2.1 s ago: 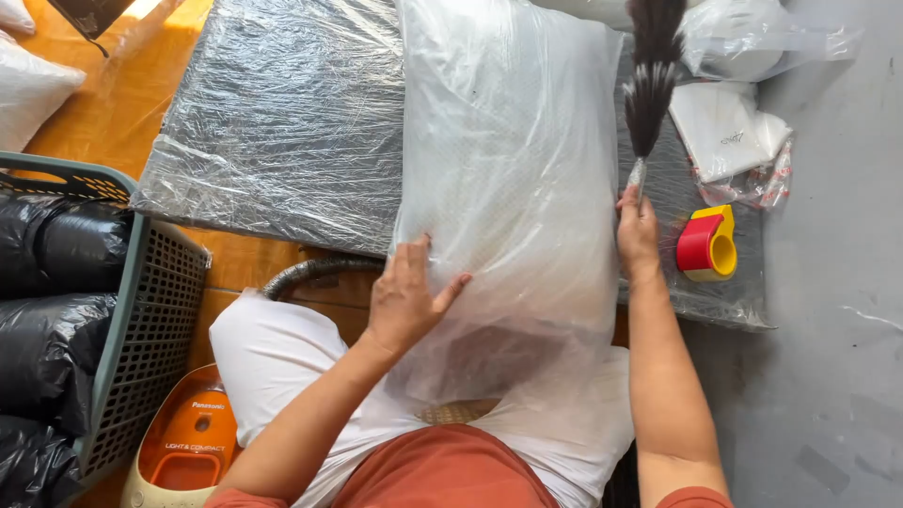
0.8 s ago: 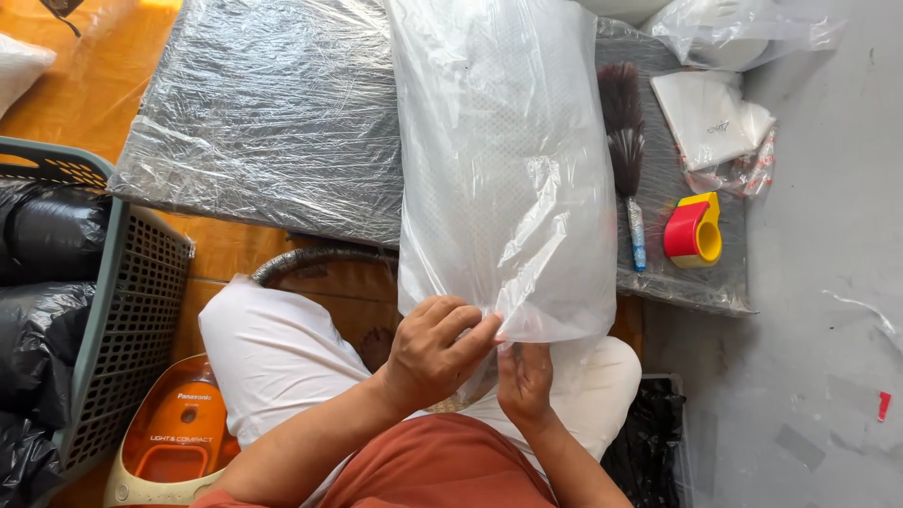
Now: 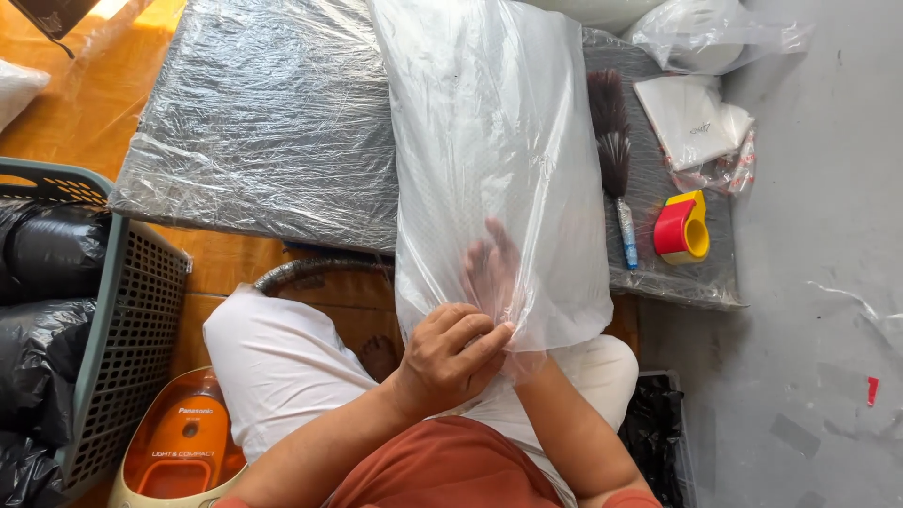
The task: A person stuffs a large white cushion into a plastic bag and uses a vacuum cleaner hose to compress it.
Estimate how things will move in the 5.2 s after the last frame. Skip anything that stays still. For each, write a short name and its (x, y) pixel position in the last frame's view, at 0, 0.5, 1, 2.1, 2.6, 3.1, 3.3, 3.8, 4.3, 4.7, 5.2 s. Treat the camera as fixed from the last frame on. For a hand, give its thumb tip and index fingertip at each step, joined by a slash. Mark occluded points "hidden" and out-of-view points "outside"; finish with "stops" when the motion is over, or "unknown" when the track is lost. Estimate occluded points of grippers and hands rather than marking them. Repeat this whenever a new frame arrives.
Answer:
white cushion in clear plastic bag: (497, 172) (500, 171) (497, 170) (497, 172) (497, 173) (490, 167) (480, 165) (467, 149) (460, 147) (453, 143) (451, 141)
left hand: (504, 343)/(514, 330) (511, 348)/(517, 331) (506, 351)/(515, 335) (508, 358)/(515, 344) (507, 361)/(514, 346) (523, 399)/(535, 387) (526, 388)/(522, 377) (461, 169)/(448, 151) (453, 172)/(455, 159) (441, 158)/(431, 137) (417, 141)/(419, 123)
right hand: (501, 253)/(503, 224) (496, 96)/(498, 75) (504, 83)/(486, 58) (503, 69)/(488, 58) (504, 72)/(487, 61) (496, 121)/(474, 113) (481, 141)/(451, 125) (485, 161)/(438, 147) (488, 165)/(443, 155) (476, 161)/(439, 153) (436, 156)/(431, 148)

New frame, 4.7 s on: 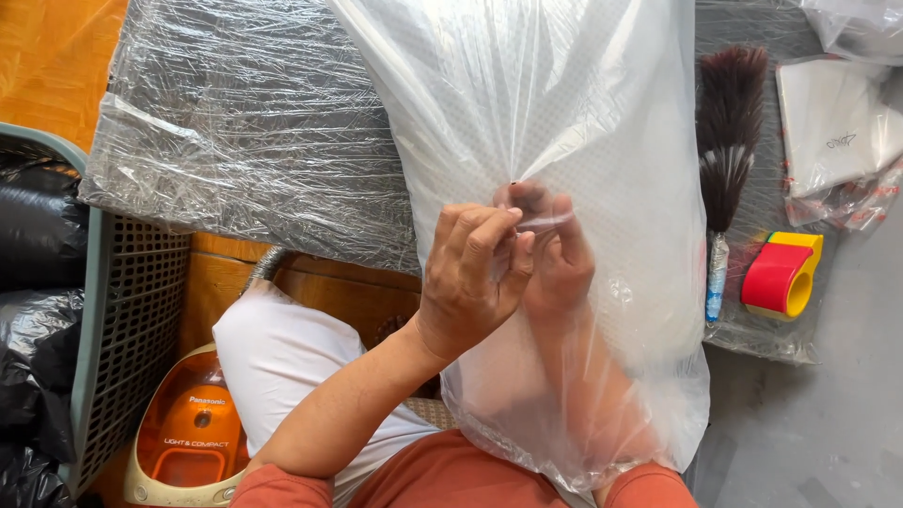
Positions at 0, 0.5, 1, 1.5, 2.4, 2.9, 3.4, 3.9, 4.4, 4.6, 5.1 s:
white cushion in clear plastic bag: (550, 198) (548, 198) (541, 204) (538, 206) (537, 209) (535, 211) (540, 213) (539, 215) (539, 218) stops
left hand: (533, 235)/(526, 207) (503, 207)/(510, 178) (505, 195)/(510, 171) (487, 184)/(505, 173) (477, 184)/(496, 173) (481, 187)/(499, 176) (480, 189)/(500, 183) (477, 189)/(499, 181) (488, 198)/(501, 185) (530, 242)/(512, 177) (551, 276)/(536, 214)
right hand: (570, 210)/(522, 194) (519, 203)/(511, 181) (519, 183)/(518, 169) (506, 178)/(505, 169) (498, 185)/(510, 174) (501, 180)/(511, 172) (496, 178)/(494, 175) (503, 181)/(498, 176) (513, 177)/(502, 184) (542, 176)/(498, 173) (571, 198)/(521, 173)

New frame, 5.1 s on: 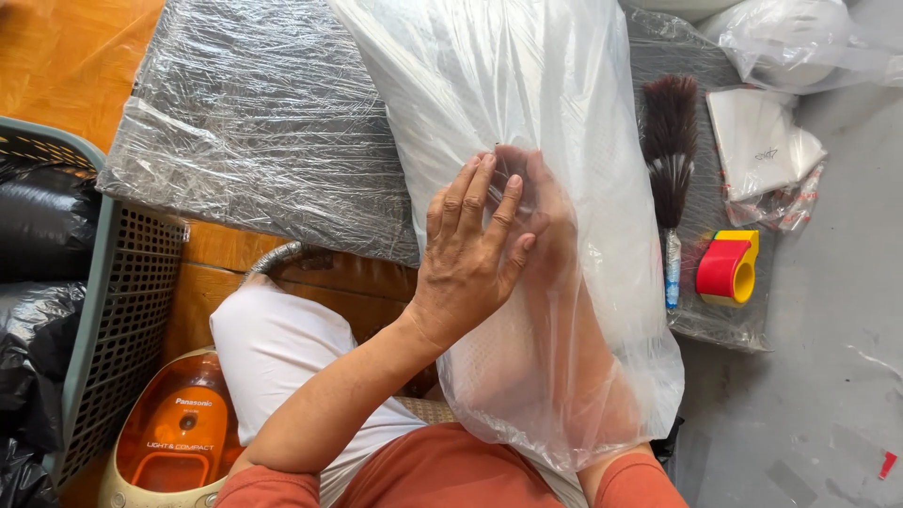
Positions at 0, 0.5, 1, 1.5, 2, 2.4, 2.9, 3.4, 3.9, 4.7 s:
white cushion in clear plastic bag: (519, 190) (522, 215) (535, 213) (516, 182) (505, 181) (494, 186) (487, 179) (474, 200) (495, 193) (497, 177)
dark feather duster: (670, 183) (670, 183) (670, 183) (670, 183) (666, 183) (665, 177) (461, 307) (594, 203) (705, 232) (557, 208)
left hand: (531, 232)/(518, 176) (476, 318)/(410, 275) (466, 296)/(464, 303) (369, 274)/(358, 267) (432, 335)/(431, 348) (422, 329)/(432, 348) (406, 340)/(408, 360) (410, 346)/(412, 363) (401, 339)/(400, 360) (358, 257)/(353, 270)
right hand: (545, 170)/(504, 152) (531, 194)/(550, 162) (575, 330)/(620, 292) (539, 470)/(521, 414) (640, 279)/(680, 271) (669, 253)/(681, 257) (575, 357)/(563, 330) (602, 336)/(614, 303) (668, 323)/(682, 305) (577, 346)/(584, 312)

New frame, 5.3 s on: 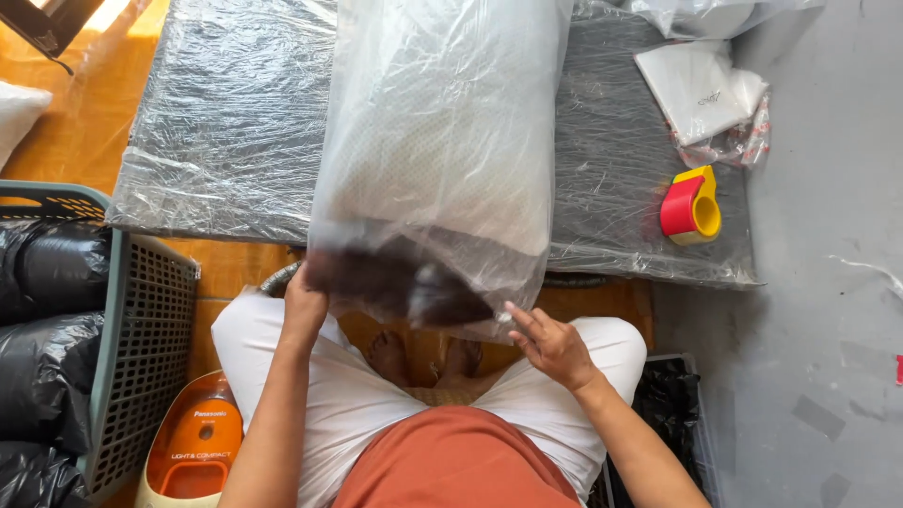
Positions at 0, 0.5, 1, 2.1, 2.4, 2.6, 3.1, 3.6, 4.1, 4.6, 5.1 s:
white cushion in clear plastic bag: (444, 141) (442, 148) (450, 146) (438, 161) (444, 159) (447, 158) (442, 152) (394, 142) (442, 160) (433, 177) (437, 184)
dark feather duster: (430, 292) (605, 169) (607, 169) (514, 199) (456, 254) (586, 182) (526, 135) (554, 103) (608, 156) (432, 233) (577, 128)
left hand: (325, 276)/(331, 266) (322, 214)/(308, 214) (379, 220)/(349, 231) (382, 265)/(380, 254) (383, 262)/(378, 250) (387, 265)/(381, 254) (377, 259)/(373, 244) (307, 197)/(294, 183) (488, 280)/(493, 275) (486, 398)/(483, 323) (461, 369)/(462, 364)
right hand: (512, 335)/(506, 304) (568, 266)/(575, 256) (525, 264)/(546, 273) (545, 291)/(565, 303) (523, 310)/(546, 314) (570, 272)/(581, 285) (554, 232)/(564, 236) (485, 214)/(504, 220) (574, 221)/(562, 239) (525, 312)/(522, 284) (616, 218)/(626, 210)

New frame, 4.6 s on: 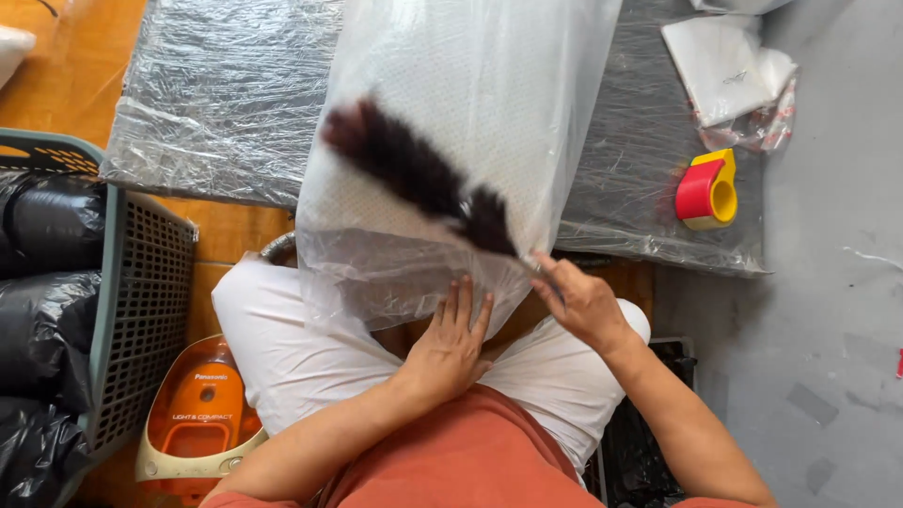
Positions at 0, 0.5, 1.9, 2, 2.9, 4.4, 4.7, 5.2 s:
white cushion in clear plastic bag: (444, 141) (449, 150) (430, 145) (426, 152) (461, 149) (504, 156) (494, 169) (507, 175)
dark feather duster: (444, 198) (597, 96) outside (586, 23) (483, 201) (670, 152) stops
left hand: (487, 368)/(489, 294) (463, 339)/(465, 333) (453, 378)/(460, 327) (438, 350)/(441, 320) (338, 220)/(327, 217) (391, 174)/(378, 177) (409, 299)/(341, 227) (368, 248)/(372, 229)
right hand: (532, 284)/(531, 256) (629, 195)/(638, 187) (620, 63)/(631, 73) (612, 110)/(620, 112) (569, 288)/(568, 266) (637, 217)/(641, 213) (586, 309)/(642, 287) (670, 264)/(660, 261)

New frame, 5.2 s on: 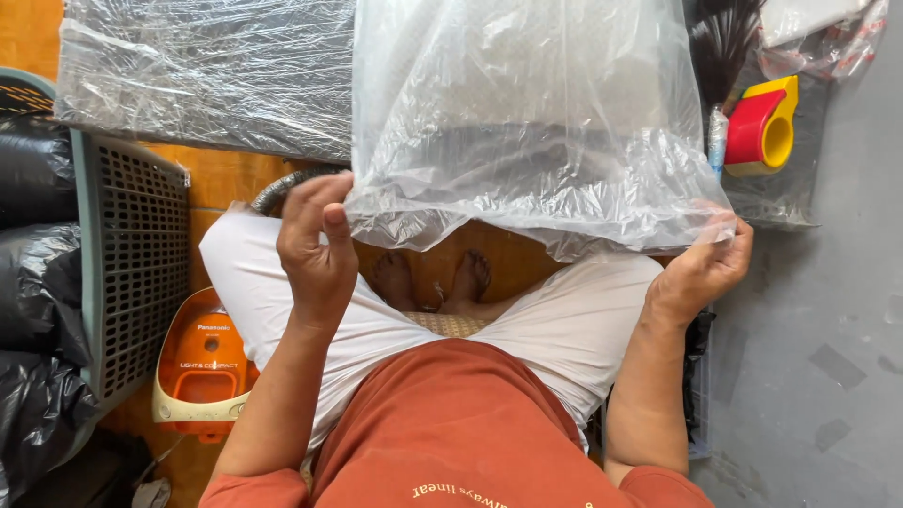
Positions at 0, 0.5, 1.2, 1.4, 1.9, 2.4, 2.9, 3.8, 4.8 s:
white cushion in clear plastic bag: (522, 106) (522, 112) (526, 98) (513, 107) (523, 109) (507, 81) (520, 96) (532, 88) (485, 85)
grey vacuum cleaner hose: (282, 188) (282, 188) (282, 188) (282, 188) (282, 188) (282, 188) (591, 260) (615, 261) (604, 265)
left hand: (344, 207)/(351, 180) (508, 272)/(512, 245) (497, 221)/(502, 208) (481, 220)/(488, 207) (493, 286)/(495, 274) (514, 272)/(522, 244) (564, 263)/(575, 226) (632, 180)/(687, 132) (549, 196)/(538, 194)
right hand: (719, 219)/(706, 214) (615, 251)/(589, 254) (611, 222)/(685, 200) (582, 216)/(585, 203) (667, 234)/(685, 238) (648, 208)/(660, 221) (636, 263)/(650, 241) (669, 314)/(667, 284) (639, 252)/(651, 229)

